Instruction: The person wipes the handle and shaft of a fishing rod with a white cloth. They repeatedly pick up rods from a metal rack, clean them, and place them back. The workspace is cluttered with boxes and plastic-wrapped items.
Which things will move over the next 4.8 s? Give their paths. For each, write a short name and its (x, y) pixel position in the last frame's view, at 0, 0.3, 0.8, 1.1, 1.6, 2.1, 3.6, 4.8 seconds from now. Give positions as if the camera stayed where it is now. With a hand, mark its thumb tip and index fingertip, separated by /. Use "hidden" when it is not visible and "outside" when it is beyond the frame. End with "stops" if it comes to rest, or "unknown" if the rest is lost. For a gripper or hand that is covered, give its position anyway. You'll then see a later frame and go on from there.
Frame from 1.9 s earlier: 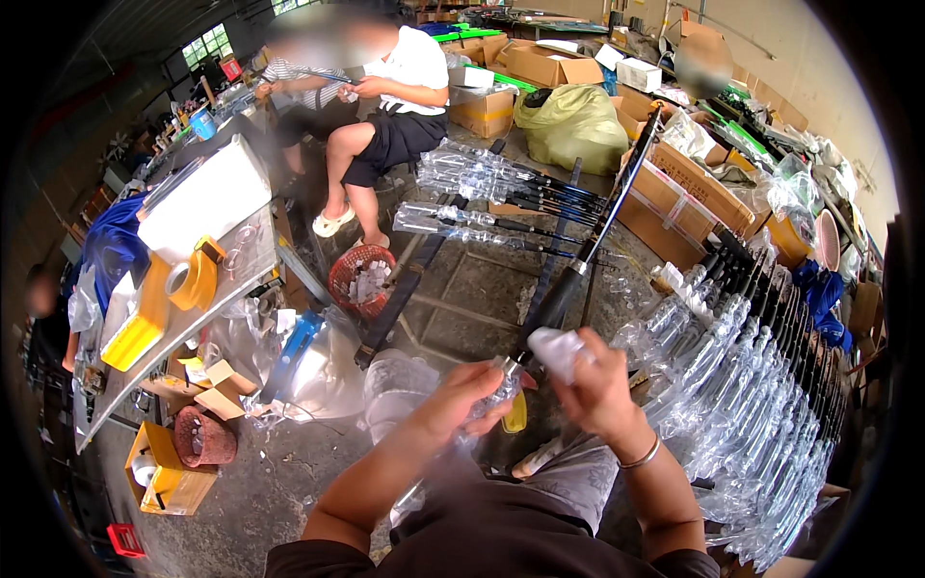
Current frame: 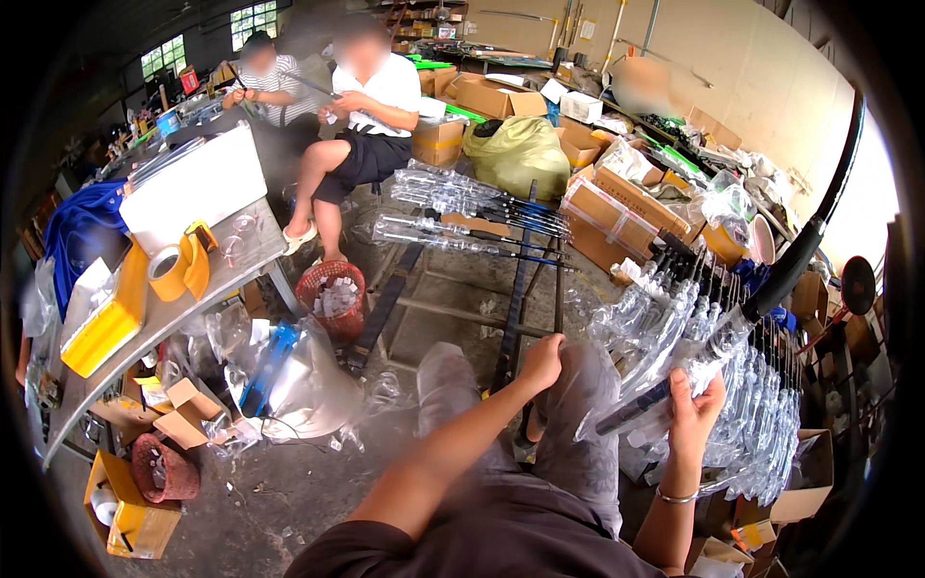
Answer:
black and blue fishing rod with plastic-wrapped handle: (782, 275) (807, 278) (827, 312) (828, 312) (824, 310) (820, 300) (767, 259) (511, 234)
white cloth: (699, 376) (712, 386) (728, 413) (722, 414) (717, 413) (722, 398) (692, 371) (520, 344)
left hand: (559, 353)/(561, 339) (567, 372)/(567, 368) (583, 401)/(579, 395) (565, 382)/(561, 375) (617, 346)/(618, 345) (597, 386)/(606, 387) (586, 437)/(591, 431) (532, 292)/(502, 265)
right hand: (677, 370)/(684, 363) (692, 384)/(697, 379) (710, 409)/(716, 410) (700, 415)/(707, 403) (697, 408)/(706, 400) (704, 397)/(711, 389) (674, 373)/(679, 365) (498, 357)/(494, 334)

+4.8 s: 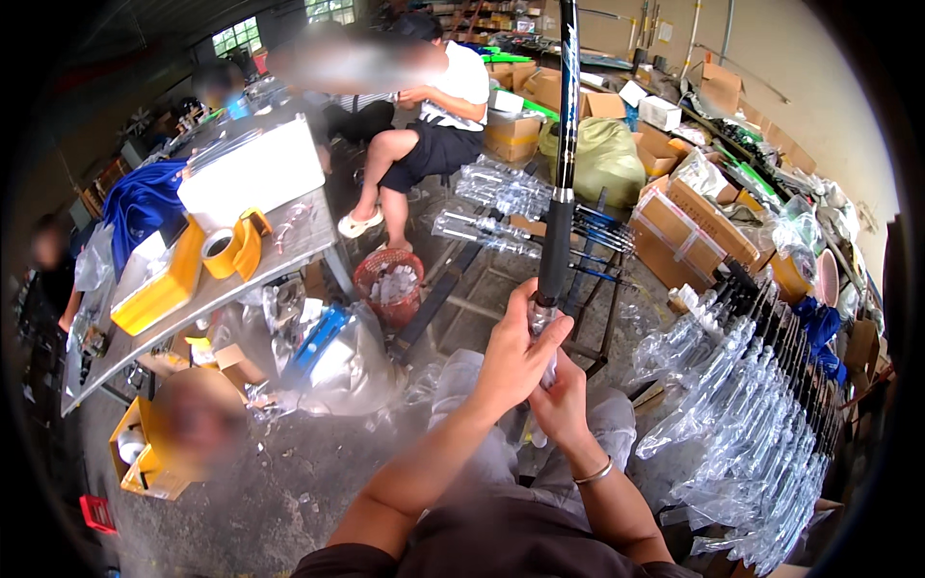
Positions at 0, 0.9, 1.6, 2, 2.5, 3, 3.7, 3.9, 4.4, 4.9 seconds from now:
black and blue fishing rod with plastic-wrapped handle: (555, 253) (561, 267) (582, 270) (597, 266) (598, 289) (610, 280) (603, 293) (612, 280) (616, 283) (624, 286)
white cloth: (549, 367) (631, 264) (628, 241) (601, 290) (635, 269) (640, 279) (633, 290) (613, 313) (609, 316) (611, 306)
left hand: (564, 319)/(541, 285) (550, 335)/(524, 320) (563, 319)/(543, 293) (579, 335)/(559, 303) (582, 332)/(586, 328) (574, 313)/(602, 347) (591, 337)/(589, 335) (578, 342)/(581, 324) (571, 333)/(575, 299) (566, 332)/(575, 296)
right hand: (524, 377)/(525, 352) (637, 287)/(634, 265) (630, 270)/(628, 243) (608, 312)/(603, 290) (633, 291)/(631, 268) (630, 298)/(630, 271) (630, 314)/(631, 292) (619, 331)/(615, 312) (612, 339)/(612, 318) (613, 327)/(619, 303)

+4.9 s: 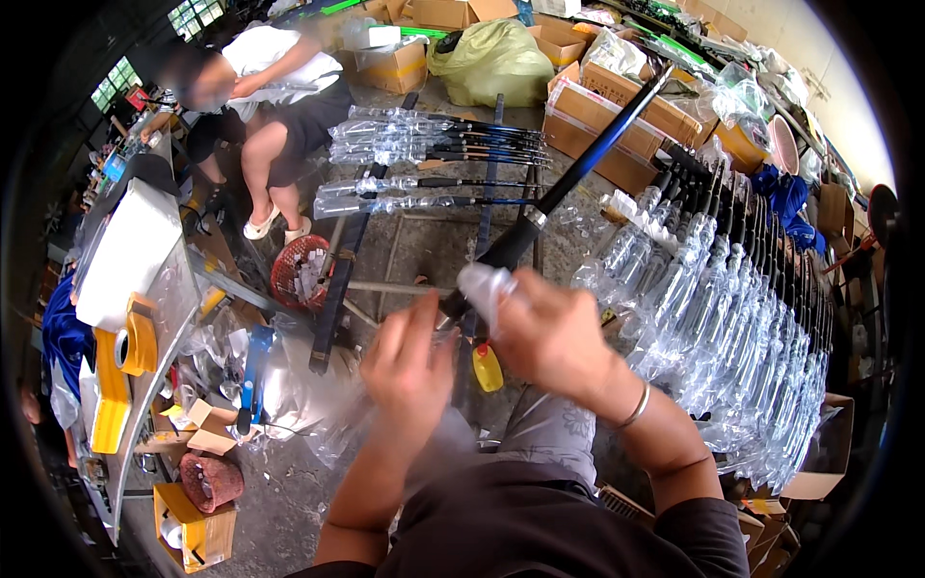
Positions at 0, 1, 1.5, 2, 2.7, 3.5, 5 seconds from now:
black and blue fishing rod with plastic-wrapped handle: (506, 250) (487, 258) (483, 260) (497, 291) (496, 305) (494, 329) (386, 138)
white cloth: (487, 290) (488, 326) (510, 304) (552, 230) (574, 214) (580, 196) (554, 387)
left hand: (444, 332)/(432, 293) (450, 337)/(475, 328) (467, 327)/(465, 312) (467, 358)/(478, 345) (459, 374)/(446, 339) (460, 398)/(474, 387) (404, 189)/(405, 177)
right hand: (500, 317)/(496, 286) (501, 340)/(489, 324) (499, 306)/(488, 301) (573, 259)/(557, 238) (586, 236)/(570, 212) (586, 218)/(576, 192) (551, 362)/(546, 371)

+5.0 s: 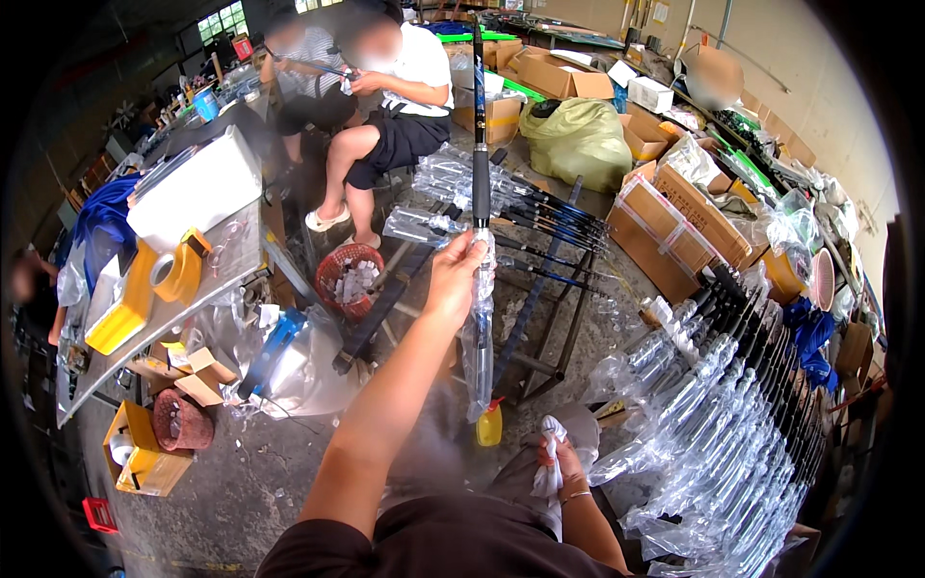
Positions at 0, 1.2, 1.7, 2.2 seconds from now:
left hand: (483, 242)/(486, 231) (497, 245)/(498, 244) (493, 249)/(479, 236) (480, 251)/(459, 235)

